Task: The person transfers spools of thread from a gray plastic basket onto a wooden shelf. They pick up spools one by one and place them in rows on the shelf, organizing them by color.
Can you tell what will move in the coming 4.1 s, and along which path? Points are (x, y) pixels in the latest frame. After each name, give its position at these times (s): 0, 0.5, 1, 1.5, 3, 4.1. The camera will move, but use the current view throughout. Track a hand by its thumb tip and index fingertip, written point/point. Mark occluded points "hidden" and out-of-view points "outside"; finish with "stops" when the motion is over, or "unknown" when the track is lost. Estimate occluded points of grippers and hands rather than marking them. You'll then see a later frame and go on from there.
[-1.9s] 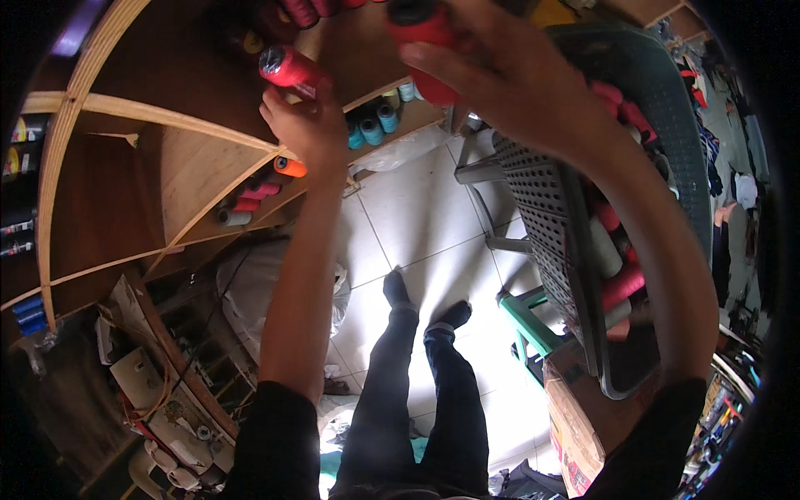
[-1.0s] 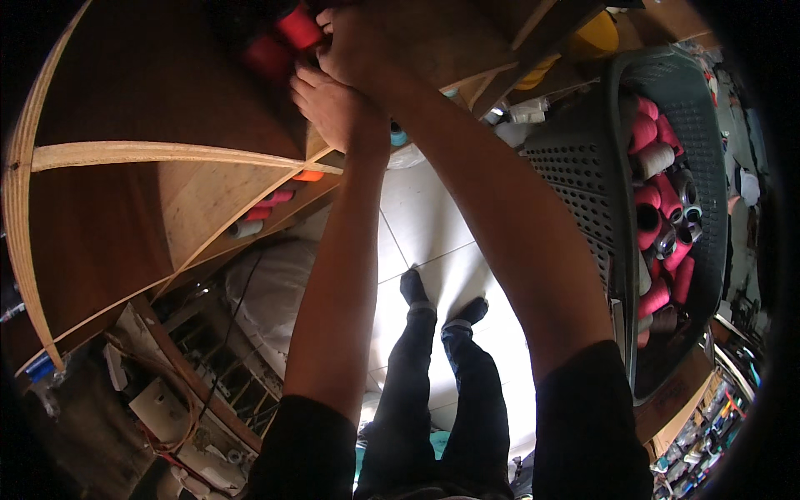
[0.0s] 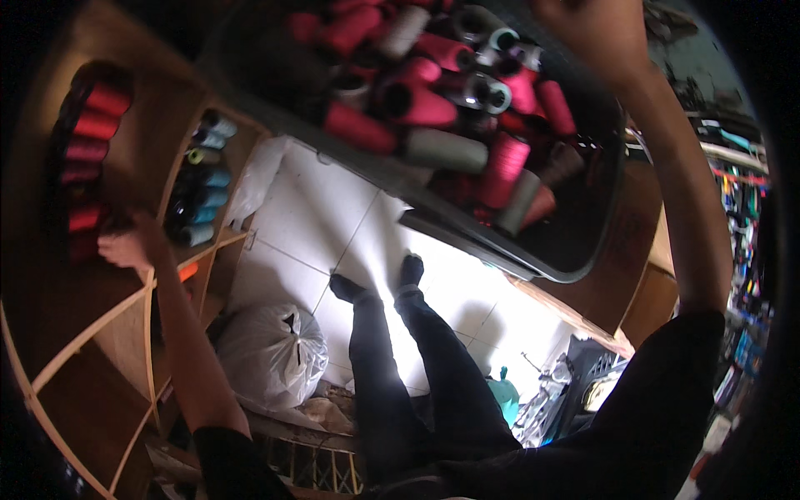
dark pink thread spool: hidden (442, 196) (442, 196) (442, 196) (505, 162) (112, 192)
left hand: (126, 207)/(110, 232) (128, 195)/(108, 213) (125, 199)/(109, 214) (129, 198)/(113, 210) (138, 199)/(123, 207) (172, 173)/(139, 183)
right hand: outside (551, 115)/(552, 100) (521, 118)/(522, 117) (536, 109)/(537, 96) (521, 189)/(509, 143) (114, 197)/(116, 170)

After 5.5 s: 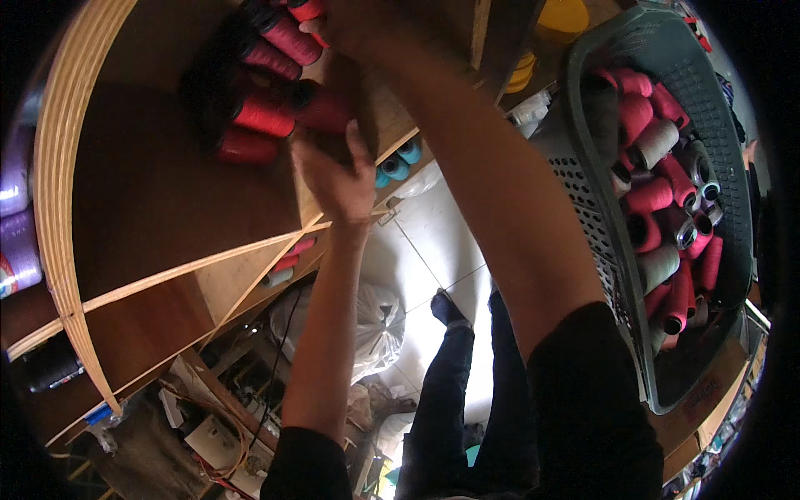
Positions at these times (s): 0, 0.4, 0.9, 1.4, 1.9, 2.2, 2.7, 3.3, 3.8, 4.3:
dark pink thread spool: (322, 109) (317, 41) (310, 20) (319, 26) stops
bright red thread spool: (308, 12) (339, 6) (338, 8) (334, 11) (365, 43) (303, 75) (282, 87) stops
left hand: (353, 124)/(314, 119) (343, 58)/(307, 56) (339, 42)/(331, 53) (343, 42)/(340, 37) (356, 90)/(335, 77) (330, 135)/(270, 131) (338, 145)/(278, 151) (339, 149)/(275, 159) (319, 155)/(302, 157) (339, 134)/(303, 153)
right hand: (304, 23)/outside (357, 8)/outside outside (347, 8)/outside (353, 63)/(375, 29) (301, 108)/(317, 69) (287, 121)/(307, 84) (295, 114)/(316, 75) (303, 113)/(312, 104) (358, 37)/(373, 30)

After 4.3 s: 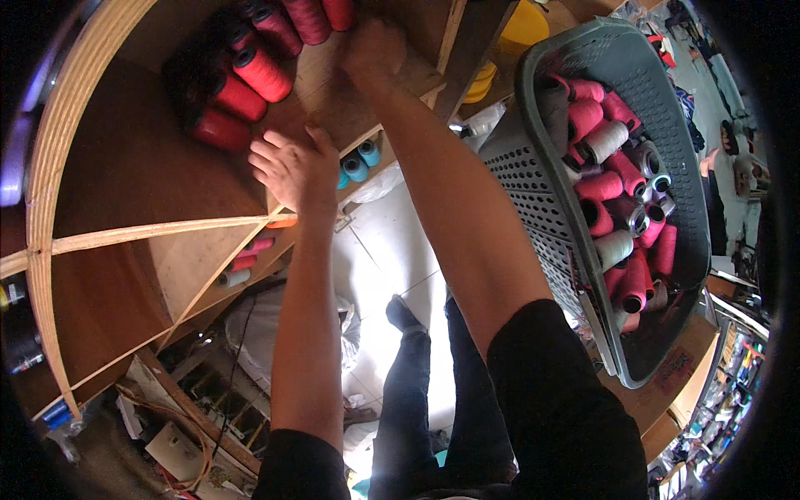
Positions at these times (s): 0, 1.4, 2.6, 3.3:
slim red thread spool: hidden (644, 267) (647, 260) (674, 253)
gray-green thread spool: (612, 249) (612, 249) hidden (582, 232)
left hand: (312, 124)/(275, 141) (649, 228)/(660, 207) (583, 253)/(583, 241) (588, 263)/(591, 250)
right hand: (341, 38)/(355, 33) (616, 321)/(625, 284) (647, 282)/(632, 264) (671, 266)/(681, 240)

